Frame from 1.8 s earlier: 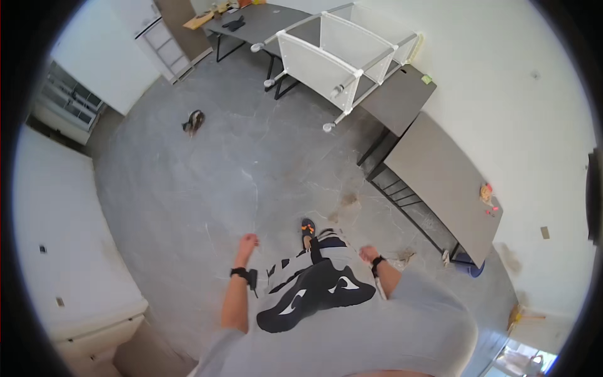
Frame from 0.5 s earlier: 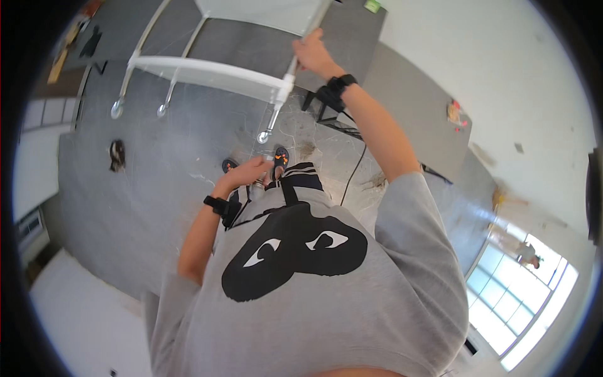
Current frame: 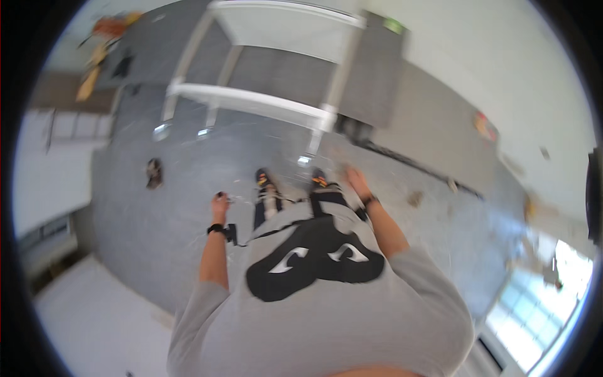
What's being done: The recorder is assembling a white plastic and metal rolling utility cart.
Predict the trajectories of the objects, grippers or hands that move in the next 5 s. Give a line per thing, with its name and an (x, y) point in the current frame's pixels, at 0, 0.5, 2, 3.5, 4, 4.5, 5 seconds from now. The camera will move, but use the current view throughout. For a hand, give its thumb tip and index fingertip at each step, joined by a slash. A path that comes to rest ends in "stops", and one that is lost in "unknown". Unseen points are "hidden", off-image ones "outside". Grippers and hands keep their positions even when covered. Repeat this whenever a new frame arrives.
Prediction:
white three-tier utility cart: (269, 57) (269, 57) (278, 65) (276, 66) (277, 66) stops
caster wheel with metal stem: (221, 196) (167, 105) (190, 61) stops
caster wheel with metal stem: (163, 125) (163, 125) (163, 137) (183, 121) (170, 126) (193, 121) (180, 134)
left hand: (225, 193)/(226, 194) (166, 108)/(164, 104) (211, 90)/(216, 81) (203, 107)/(212, 102) stops
right hand: (345, 170)/(343, 172) (314, 206)/(313, 206) (186, 124)/(184, 135) (196, 122)/(195, 135) (191, 109)/(189, 117) (202, 114)/(208, 124) (197, 116)/(195, 126)

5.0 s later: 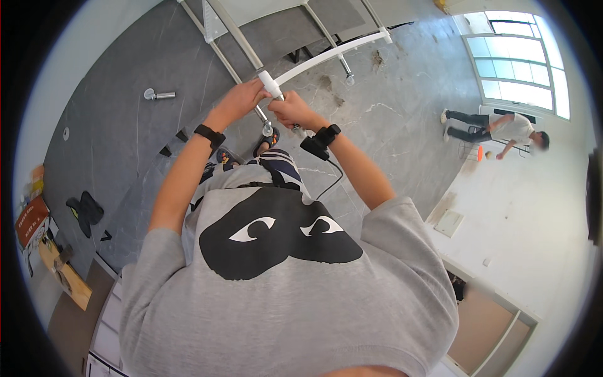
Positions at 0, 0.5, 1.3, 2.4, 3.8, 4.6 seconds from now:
white three-tier utility cart: (285, 24) (283, 24) (285, 31) (286, 30) (237, 20) (267, 39)
caster wheel with metal stem: (294, 124) (290, 121) (294, 112) (316, 126) (137, 97) (137, 97)
caster wheel with metal stem: (266, 125) (266, 125) (266, 125) (266, 125) (253, 113) (286, 135)
left hand: (269, 94)/(267, 86) (267, 91)/(265, 86) (274, 93)/(270, 85) (268, 92)/(262, 87) (201, 135)/(200, 132) (278, 125)/(274, 106)
right hand: (270, 107)/(282, 115) (264, 99)/(282, 106) (275, 98)/(282, 102) (279, 135)/(289, 133) (251, 120)/(259, 112) (283, 140)/(285, 145)

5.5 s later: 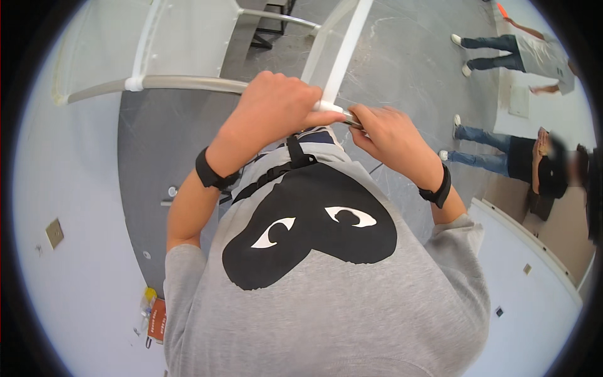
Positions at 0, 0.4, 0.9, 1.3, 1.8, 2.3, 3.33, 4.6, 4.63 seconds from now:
white three-tier utility cart: (203, 47) (221, 23) (221, 25) (229, 21) (239, 15) (301, 31) (301, 31) (208, 42) (206, 43)
caster wheel with metal stem: (356, 121) (359, 99) (354, 96) (393, 150) (311, 98) (276, 126) (186, 206) stops
caster wheel with metal stem: (324, 34) (324, 34) (324, 34) (324, 34) (324, 34) (324, 34) (302, 104) (321, 99) (322, 100)
left hand: (337, 122)/(297, 108) (336, 107)/(304, 86) (328, 104)/(301, 82) (324, 96)/(308, 72) (333, 77)/(327, 47) (281, 141)/(273, 130) (180, 213)/(184, 212) (312, 104)/(291, 100) (313, 104)/(291, 100)
right hand: (353, 132)/(357, 122) (350, 114)/(351, 99) (355, 107)/(365, 109) (390, 155)/(391, 151) (301, 112)/(299, 102) (279, 134)/(272, 127) (303, 111)/(305, 107) (318, 107)/(325, 105) (319, 107)/(326, 105)

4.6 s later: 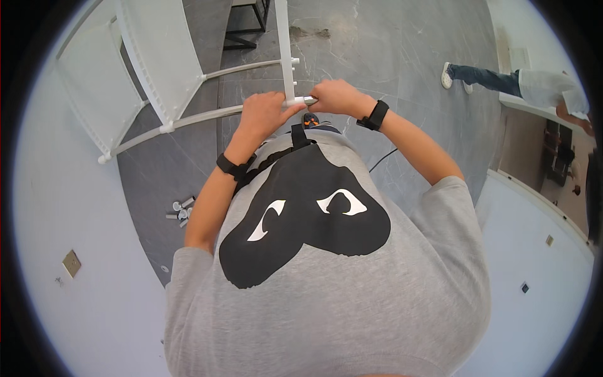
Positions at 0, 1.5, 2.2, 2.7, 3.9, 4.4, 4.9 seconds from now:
white three-tier utility cart: (174, 66) (166, 104) (184, 80) (184, 80) (191, 76) (202, 77) (175, 50)
caster wheel with metal stem: (314, 100) (354, 100) (245, 201) (206, 236) (200, 241) stops
curved white plastic handle: hidden hidden (122, 180) (122, 180) (143, 193) (81, 234) (77, 247)
left hand: (303, 107)/(279, 107) (288, 120)/(274, 106) (264, 189)/(255, 190) (212, 234)/(213, 234) (113, 207)/(118, 202) (68, 283)/(69, 269) unknown
right hand: (312, 108)/(320, 104) (353, 105)/(348, 101) (259, 194)/(248, 187) (288, 165)/(287, 158) (280, 113)/(295, 106) (324, 123)/(337, 121) (233, 145)/(244, 137)

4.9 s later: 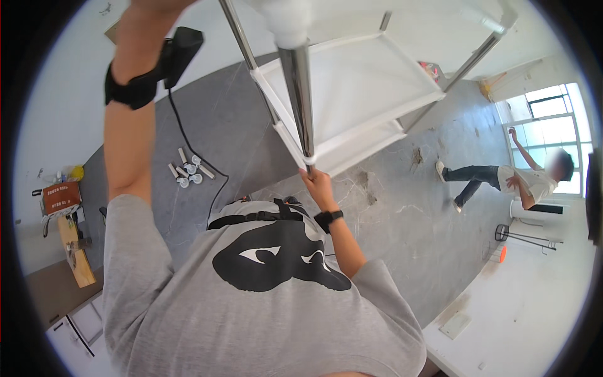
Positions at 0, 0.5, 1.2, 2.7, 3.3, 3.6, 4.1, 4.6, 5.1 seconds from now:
white three-tier utility cart: (344, 94) (318, 74) (298, 55) (296, 76) (292, 84) (308, 92) (322, 91) (289, 91) (257, 71)
curved white plastic handle: (225, 21) (240, 15) outside outside outside (100, 67) (131, 149) (172, 154) (172, 154)
right hand: (302, 174)/(311, 180) (278, 159)/(285, 158) (257, 45)/(281, 3) (385, 47)/(425, 41) (327, 58)/(411, 38) (379, 111)/(407, 103) (322, 141)/(329, 134) (290, 154)/(287, 164) (285, 132)/(280, 135)

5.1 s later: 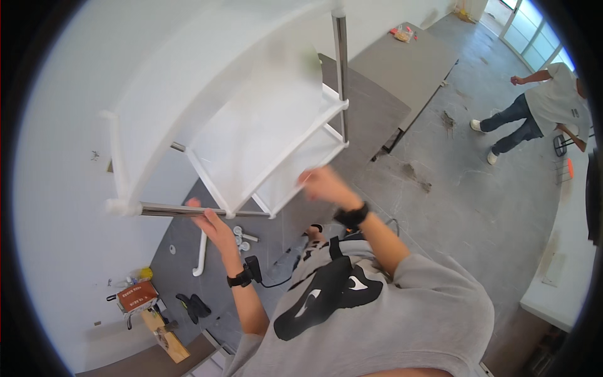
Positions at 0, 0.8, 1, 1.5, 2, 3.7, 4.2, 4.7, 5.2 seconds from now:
white three-tier utility cart: (254, 132) (258, 127) (246, 145) (245, 140) (237, 144) (206, 168) (196, 176) (203, 176) (201, 183)
curved white plastic handle: (217, 66) (217, 66) (217, 66) (187, 111) (171, 120) (184, 132) (181, 141) (178, 135) (176, 140)
left hand: (204, 213)/(192, 205) (162, 171)/(149, 167) (156, 249)/(143, 215) (143, 239)/(155, 204) (124, 244)/(147, 209) (119, 247)/(113, 238) (217, 93)/(191, 93) (224, 87)/(207, 88) (222, 92)/(211, 86)
right hand: (303, 182)/(301, 186) (299, 205)/(291, 182) (286, 220)/(269, 210) (289, 21)/(264, 5) (261, 33)/(244, 11) (237, 73)/(232, 41) (231, 69)/(210, 70) (238, 71)/(221, 62) (236, 75)/(218, 68)

